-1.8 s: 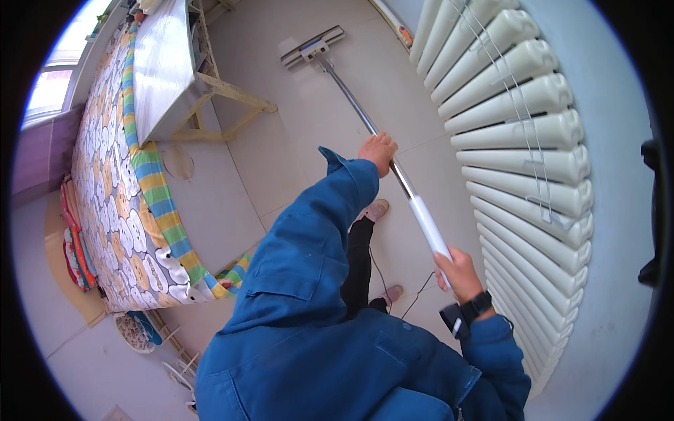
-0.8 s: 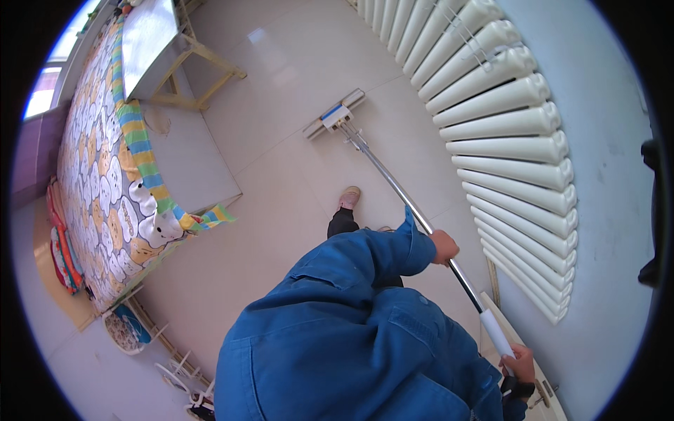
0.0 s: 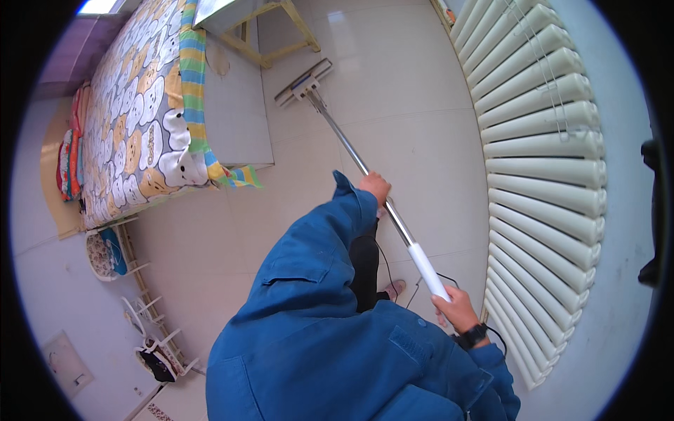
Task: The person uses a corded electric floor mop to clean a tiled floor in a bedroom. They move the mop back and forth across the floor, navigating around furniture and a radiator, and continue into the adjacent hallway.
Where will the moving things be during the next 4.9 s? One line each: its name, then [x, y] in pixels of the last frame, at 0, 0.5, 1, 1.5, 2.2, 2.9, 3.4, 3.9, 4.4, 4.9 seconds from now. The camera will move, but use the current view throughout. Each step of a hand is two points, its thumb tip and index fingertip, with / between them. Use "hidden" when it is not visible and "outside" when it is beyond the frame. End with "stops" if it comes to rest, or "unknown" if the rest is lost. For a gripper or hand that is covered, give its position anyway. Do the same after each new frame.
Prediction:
sponge mop with metal pole and white grip: [352, 152] [406, 273] [352, 197] [303, 191] [377, 322] [290, 189] [257, 183] [301, 243] [329, 299] [268, 188]
left hand: [380, 194]/[381, 193] [433, 343]/[435, 341] [377, 245]/[378, 243] [333, 228]/[336, 226] [392, 373]/[392, 372] [305, 214]/[308, 213] [277, 206]/[278, 206] [330, 273]/[332, 273] [360, 344]/[363, 345] [295, 217]/[299, 208]
right hand: [435, 300]/[434, 300] outside [396, 350]/[396, 349] [355, 322]/[358, 324] outside [285, 298]/[294, 291] [267, 290]/[277, 280] [341, 375]/[348, 368] outside [290, 275]/[292, 281]

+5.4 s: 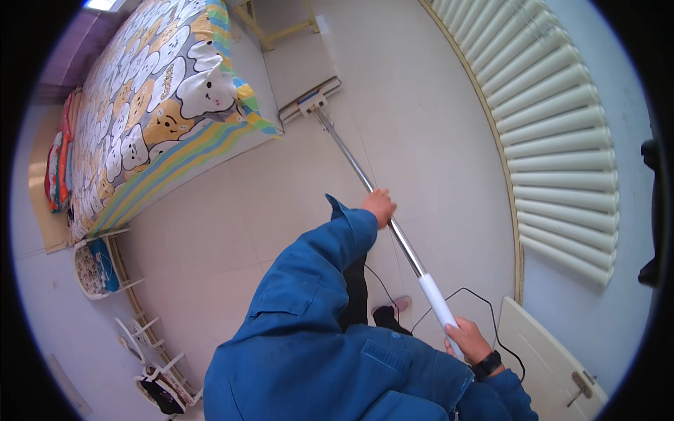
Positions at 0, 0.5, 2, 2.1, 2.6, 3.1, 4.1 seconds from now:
sponge mop with metal pole and white grip: [358, 171] [439, 311] [493, 322] [492, 332] [509, 280] [511, 204] [492, 334]
left hand: [385, 215]/[387, 213] [453, 369]/[454, 366] [474, 370]/[482, 366] [469, 390]/[476, 385] [492, 330]/[495, 326] [495, 233]/[501, 230] [489, 377]/[492, 371]
right hand: [447, 327]/[443, 331] outside outside outside [498, 401]/[496, 403] [518, 311]/[514, 316] outside

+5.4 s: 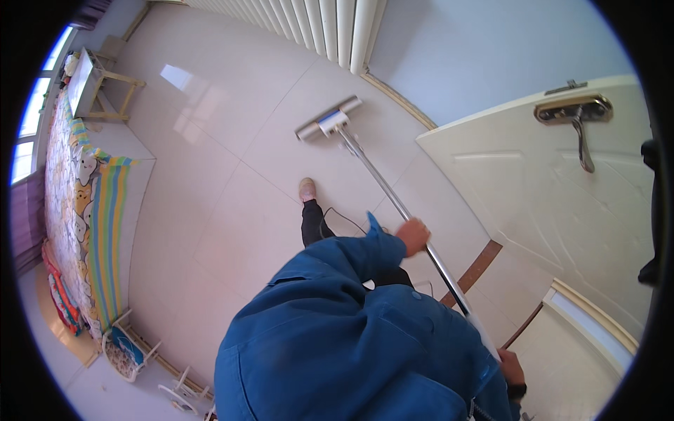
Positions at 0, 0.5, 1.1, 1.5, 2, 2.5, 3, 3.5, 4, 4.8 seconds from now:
sponge mop with metal pole and white grip: [395, 199] [373, 177] [228, 142] [362, 196] [411, 220] [262, 166] [295, 219] [437, 246] [330, 236] [376, 289]
left hand: [420, 242]/[417, 234] [416, 220]/[412, 211] [271, 155]/[266, 143] [399, 215]/[402, 195] [468, 266]/[467, 255] [317, 173]/[316, 171] [342, 219]/[341, 211] [511, 280]/[509, 273] [385, 229]/[386, 226] [417, 274]/[416, 261]
right hand: [486, 355]/[486, 355] [514, 312]/[512, 314] [326, 191]/[329, 191] [513, 291]/[508, 288] [554, 329]/[552, 316] [385, 209]/[381, 198] [447, 257]/[441, 248] [584, 310]/[582, 302] [493, 269]/[481, 253] [520, 304]/[515, 294]

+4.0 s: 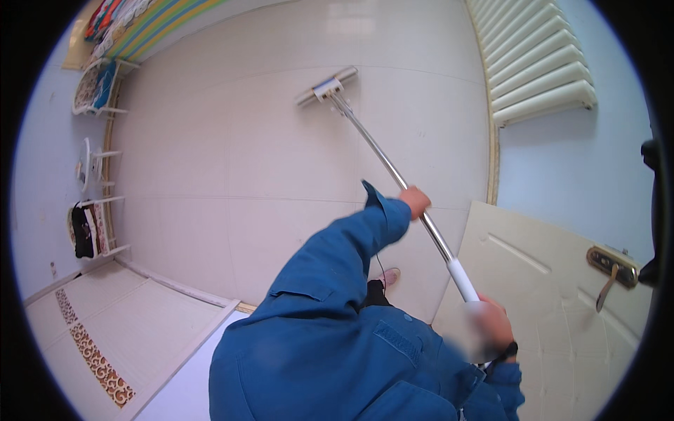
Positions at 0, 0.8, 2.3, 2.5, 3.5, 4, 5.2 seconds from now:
sponge mop with metal pole and white grip: [386, 162] [362, 241] [483, 245] [459, 292] [474, 245] [467, 226] [428, 348]
left hand: [416, 209]/[418, 208] [389, 271]/[399, 261] [463, 272]/[469, 271] [438, 328]/[439, 326] [456, 281]/[456, 280] [451, 254]/[458, 251] [427, 371]/[429, 370]
right hand: [475, 313]/[474, 295] [451, 372]/[452, 361] [457, 365]/[453, 366] [426, 411]/[425, 412] [448, 372]/[448, 374] [455, 349]/[456, 349] outside

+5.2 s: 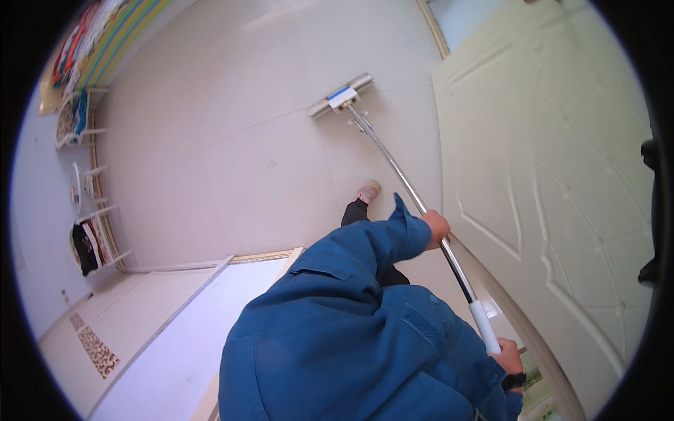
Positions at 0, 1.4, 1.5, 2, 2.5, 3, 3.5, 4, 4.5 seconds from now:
sponge mop with metal pole and white grip: [402, 177] [375, 298] [366, 290] [246, 255] [254, 291] [384, 352] [407, 336] [402, 281] [389, 353]
left hand: [434, 235]/[436, 234] [417, 344]/[419, 340] [412, 332]/[414, 328] [290, 255]/[290, 251] [291, 280]/[291, 273] [412, 365]/[412, 364] [416, 358]/[419, 357] [405, 286]/[406, 286] [383, 373]/[386, 372]
right hand: [484, 352]/[490, 350] [472, 420]/outside [471, 412]/[469, 416] [350, 341]/[348, 319] [356, 365]/[350, 349] outside outside [399, 400]/[412, 389] outside

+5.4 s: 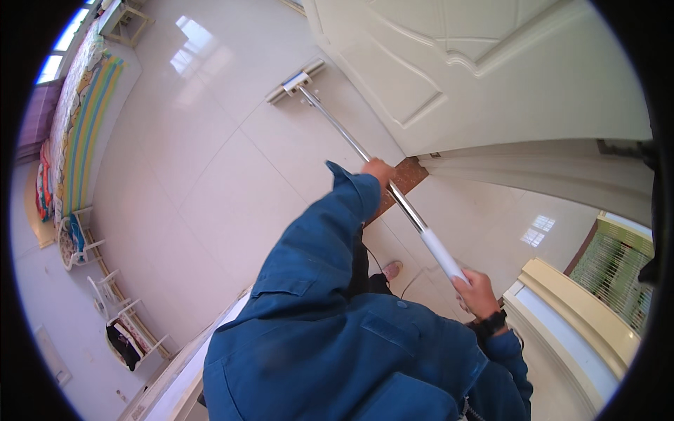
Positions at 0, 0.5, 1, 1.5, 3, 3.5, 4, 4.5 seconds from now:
sponge mop with metal pole and white grip: [355, 145] [353, 188] [452, 278] [416, 224] [433, 271] [346, 149] [398, 178] [436, 248]
left hand: [383, 181]/[387, 178] [383, 214]/[386, 210] [486, 323]/[486, 321] [441, 267]/[444, 261] [463, 312]/[465, 308] [376, 175]/[374, 157] [425, 221]/[426, 214] [474, 301]/[473, 293]
right hand: [455, 280]/[454, 287] [471, 301]/[474, 294] [540, 390]/[539, 391] [500, 352]/[499, 356] [508, 383]/[507, 383] [433, 243]/[437, 246] [479, 307]/[481, 307] [517, 353]/[518, 347]

